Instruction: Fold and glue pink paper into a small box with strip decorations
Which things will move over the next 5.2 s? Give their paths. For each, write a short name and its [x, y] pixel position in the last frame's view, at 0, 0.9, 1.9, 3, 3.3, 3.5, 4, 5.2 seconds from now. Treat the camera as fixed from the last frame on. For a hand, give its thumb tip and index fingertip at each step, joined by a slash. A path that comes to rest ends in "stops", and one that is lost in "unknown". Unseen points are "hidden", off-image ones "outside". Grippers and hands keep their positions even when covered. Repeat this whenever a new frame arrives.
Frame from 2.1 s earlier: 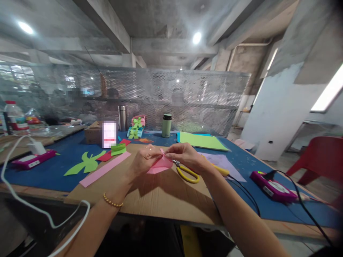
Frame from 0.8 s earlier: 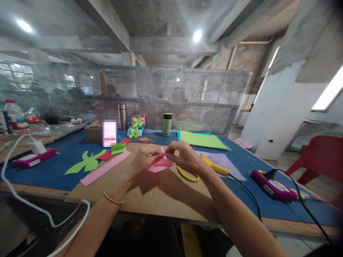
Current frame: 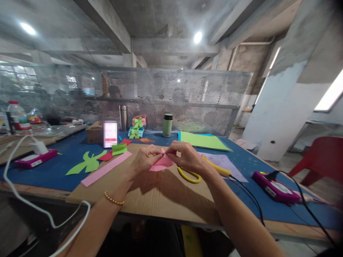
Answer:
folded pink paper box: [162, 162] [162, 165] [162, 165] [160, 157] [166, 159] [169, 161] [172, 145] [177, 134]
left hand: [163, 155]/[164, 157] [165, 157]/[167, 159] [165, 158]/[167, 160] [160, 150]/[163, 150] [160, 155]/[166, 151] [164, 159]/[172, 154] [157, 146]/[162, 136] [173, 143]/[169, 145]
right hand: [170, 155]/[168, 158] [171, 157]/[169, 160] [172, 158]/[171, 161] [174, 145]/[172, 150] [173, 143]/[167, 158] [171, 146]/[165, 157] [175, 144]/[173, 142] [178, 143]/[180, 139]

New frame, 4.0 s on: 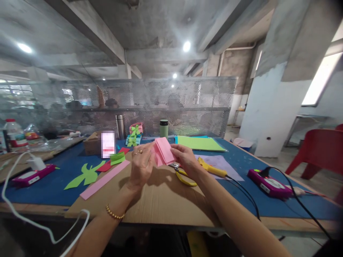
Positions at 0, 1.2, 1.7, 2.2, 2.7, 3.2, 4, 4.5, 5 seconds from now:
folded pink paper box: [163, 151] [168, 140] [166, 150] [159, 155] [145, 148] [152, 151] [151, 163] stops
long pink paper strip: [106, 178] [106, 178] [106, 178] [106, 178] [106, 178] [106, 178] [106, 178] [98, 186] [145, 191]
yellow and red scissors: [184, 176] [184, 176] [184, 176] [184, 176] [178, 174] [172, 161] [174, 159] [178, 159] [178, 159]
left hand: [153, 153]/[156, 143] [168, 148]/[165, 151] [162, 153]/[160, 154] [155, 153]/[153, 151] [146, 148]/[144, 146] [151, 150]/[149, 150] [135, 161]/[134, 156] [107, 180]/[113, 180] [146, 188]/[150, 191]
right hand: [169, 149]/[168, 148] [172, 148]/[175, 144] [176, 143]/[175, 142] [170, 147]/[170, 144] [178, 170]/[179, 169] [175, 160]/[176, 161] [176, 153]/[176, 157] [160, 175]/[164, 181] [161, 184]/[161, 185]

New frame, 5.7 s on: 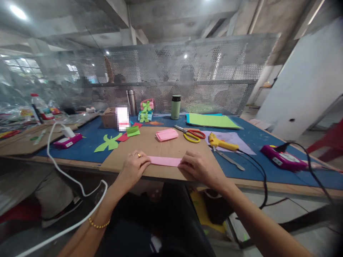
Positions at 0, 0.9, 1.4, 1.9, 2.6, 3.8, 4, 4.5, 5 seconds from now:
long pink paper strip: [164, 161] [157, 159] [157, 160] [156, 160] [156, 160] [162, 161] [162, 161] [156, 162] [154, 160]
left hand: [149, 161]/[150, 163] [149, 160]/[149, 163] [146, 157]/[144, 160] [146, 157]/[143, 161] [145, 157]/[142, 160] [152, 159]/[169, 158] [153, 160]/[171, 159] [128, 162]/[142, 156] [125, 155]/[133, 145]
right hand: [180, 164]/[183, 167] [174, 165]/[173, 168] [177, 159]/[179, 163] [176, 160]/[181, 163] [177, 160]/[181, 162] [179, 164]/[173, 161] [178, 168]/[173, 166] [182, 171]/[177, 165] [178, 170]/[177, 170]

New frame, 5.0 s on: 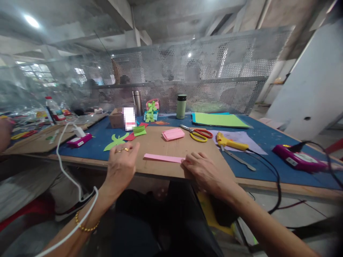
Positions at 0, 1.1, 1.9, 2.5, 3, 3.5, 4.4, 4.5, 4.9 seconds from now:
long pink paper strip: [165, 158] [169, 158] [169, 158] [173, 158] [171, 158] [173, 156] [168, 158] stops
left hand: [133, 154]/[141, 144] [158, 155]/[160, 158] [157, 156]/[156, 157] [168, 165]/[169, 156] [169, 168]/[168, 159] [170, 168]/[171, 156] [169, 171]/[165, 158] [169, 171]/[162, 157] [158, 169]/[148, 156]
right hand: [186, 170]/[185, 169] [183, 157]/[182, 161] [184, 156]/[184, 158] [193, 156]/[190, 157] [165, 180]/[168, 160] [179, 171]/[182, 154] [167, 185]/[169, 158] [169, 186]/[168, 159] [169, 183]/[167, 159]

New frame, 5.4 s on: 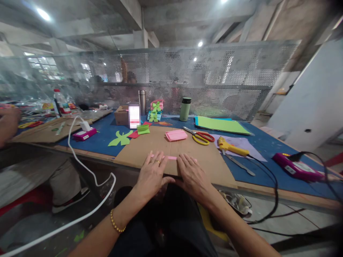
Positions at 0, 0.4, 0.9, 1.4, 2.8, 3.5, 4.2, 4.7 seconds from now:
long pink paper strip: [171, 158] [175, 159] [167, 157] [155, 155] [180, 170] [188, 179] [185, 165] [183, 154]
left hand: [173, 178]/[168, 157] [181, 180]/[175, 157] [159, 171]/[155, 155] [185, 185]/[183, 158] [172, 174]/[174, 163] [181, 179]/[183, 185] [178, 171]/[175, 183] [179, 158]/[180, 159]
right hand: [174, 177]/[176, 158] [186, 179]/[195, 161] [175, 181]/[179, 158] [176, 179]/[179, 159] [191, 179]/[191, 180] [194, 183]/[195, 186] [213, 169]/[204, 170] [192, 149]/[194, 157]

